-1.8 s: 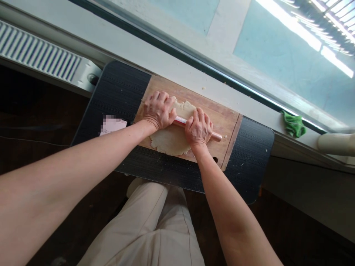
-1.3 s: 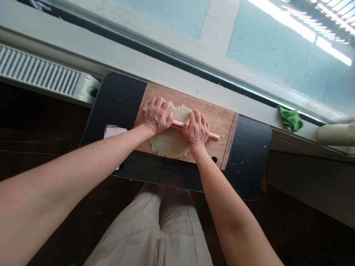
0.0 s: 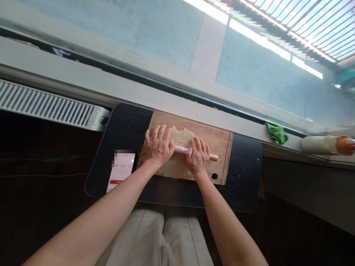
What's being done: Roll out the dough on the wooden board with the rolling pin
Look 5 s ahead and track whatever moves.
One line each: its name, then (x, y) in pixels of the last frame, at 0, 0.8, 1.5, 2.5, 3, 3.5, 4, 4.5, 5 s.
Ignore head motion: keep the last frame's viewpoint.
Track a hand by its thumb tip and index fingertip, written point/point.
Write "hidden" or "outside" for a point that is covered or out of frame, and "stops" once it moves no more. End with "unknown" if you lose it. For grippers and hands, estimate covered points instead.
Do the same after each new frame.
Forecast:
wooden rolling pin: (183, 150) (184, 142) (187, 140) (184, 148) (183, 153) (181, 155) (181, 148) (180, 151) (177, 156)
left hand: (173, 140)/(174, 128) (179, 126)/(178, 116) (182, 123)/(180, 112) (176, 136)/(175, 126) (173, 144)/(173, 134) (172, 142)/(178, 131) (167, 134)/(169, 125) (167, 141)/(167, 132) (168, 154)/(168, 141)
right hand: (191, 148)/(191, 138) (194, 137)/(196, 129) (196, 135)/(199, 127) (190, 147)/(191, 138) (188, 155)/(189, 145) (189, 152)/(189, 144) (190, 130)/(191, 124) (183, 140)/(181, 132) (183, 148)/(181, 138)

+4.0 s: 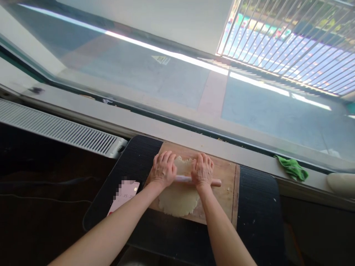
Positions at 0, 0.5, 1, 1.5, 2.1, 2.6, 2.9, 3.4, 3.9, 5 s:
wooden rolling pin: (186, 180) (185, 182) (181, 188) (181, 183) (180, 183) (181, 182) (181, 172) (182, 177) (183, 182) (187, 186)
left hand: (174, 164)/(176, 155) (173, 171)/(174, 161) (172, 185)/(174, 171) (170, 176)/(170, 164) (171, 177)/(171, 164) (172, 178)/(172, 166) (170, 168)/(169, 156) (172, 172)/(172, 160) (174, 176)/(174, 164) (180, 172)/(183, 159)
right hand: (196, 161)/(197, 155) (188, 171)/(187, 162) (188, 179)/(187, 168) (187, 168)/(187, 159) (186, 169)/(186, 160) (187, 169)/(186, 160) (187, 159)/(187, 150) (187, 166)/(188, 156) (189, 174)/(189, 164) (196, 185)/(199, 175)

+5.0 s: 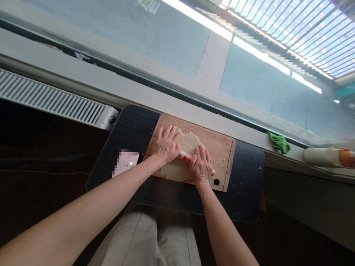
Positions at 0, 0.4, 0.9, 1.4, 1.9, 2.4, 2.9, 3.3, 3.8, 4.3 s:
wooden rolling pin: (186, 157) (183, 160) (188, 160) (192, 158) (193, 156) (194, 153) (193, 154) (191, 155) (194, 153) (198, 149)
left hand: (179, 144)/(182, 132) (177, 152)/(182, 140) (190, 145)/(193, 135) (204, 142)/(204, 133) (206, 141)/(206, 131) (207, 139)/(209, 131) (201, 145)/(203, 139) (196, 148)/(200, 140) (202, 143)/(204, 134) (208, 138)/(210, 129)
right hand: (195, 156)/(197, 147) (190, 164)/(193, 154) (193, 171)/(195, 162) (198, 166)/(202, 158) (199, 163)/(203, 155) (203, 161)/(207, 154) (201, 160)/(205, 153) (198, 162)/(201, 155) (200, 159)/(204, 153) (204, 156)/(209, 150)

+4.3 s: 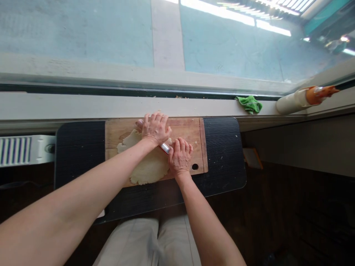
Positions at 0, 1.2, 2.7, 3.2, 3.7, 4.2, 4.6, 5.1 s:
wooden rolling pin: (162, 144) (164, 142) (162, 143) (166, 139) (149, 154) (150, 145) (152, 150) (150, 152)
left hand: (169, 129)/(169, 118) (174, 124)/(174, 114) (166, 123)/(168, 115) (177, 115)/(179, 109) (135, 152)/(136, 141) (133, 128)/(130, 119) (139, 145)/(139, 139) (139, 147)/(139, 138)
right hand: (171, 149)/(175, 140) (174, 145)/(180, 136) (164, 150)/(172, 140) (173, 143)/(179, 135) (158, 145)/(162, 135) (156, 126)/(158, 117) (155, 141)/(155, 132) (156, 144)/(156, 132)

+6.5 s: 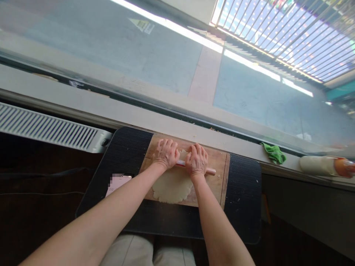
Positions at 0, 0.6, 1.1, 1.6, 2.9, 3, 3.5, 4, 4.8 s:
wooden rolling pin: (184, 163) (184, 161) (184, 161) (184, 161) (184, 161) (183, 167) (178, 179) (181, 187) (187, 178)
left hand: (178, 151)/(176, 150) (177, 149)/(176, 149) (177, 149)/(178, 147) (178, 148)/(180, 140) (179, 149)/(181, 141) (178, 156)/(180, 146) (169, 181)/(174, 169) (183, 174)/(184, 165) (200, 169)/(203, 159)
right hand: (191, 154)/(192, 146) (192, 151)/(192, 144) (192, 150)/(193, 143) (192, 150)/(193, 143) (192, 150)/(195, 144) (189, 158)/(192, 149) (183, 183)/(185, 172) (197, 203)/(198, 194) (196, 192)/(201, 182)

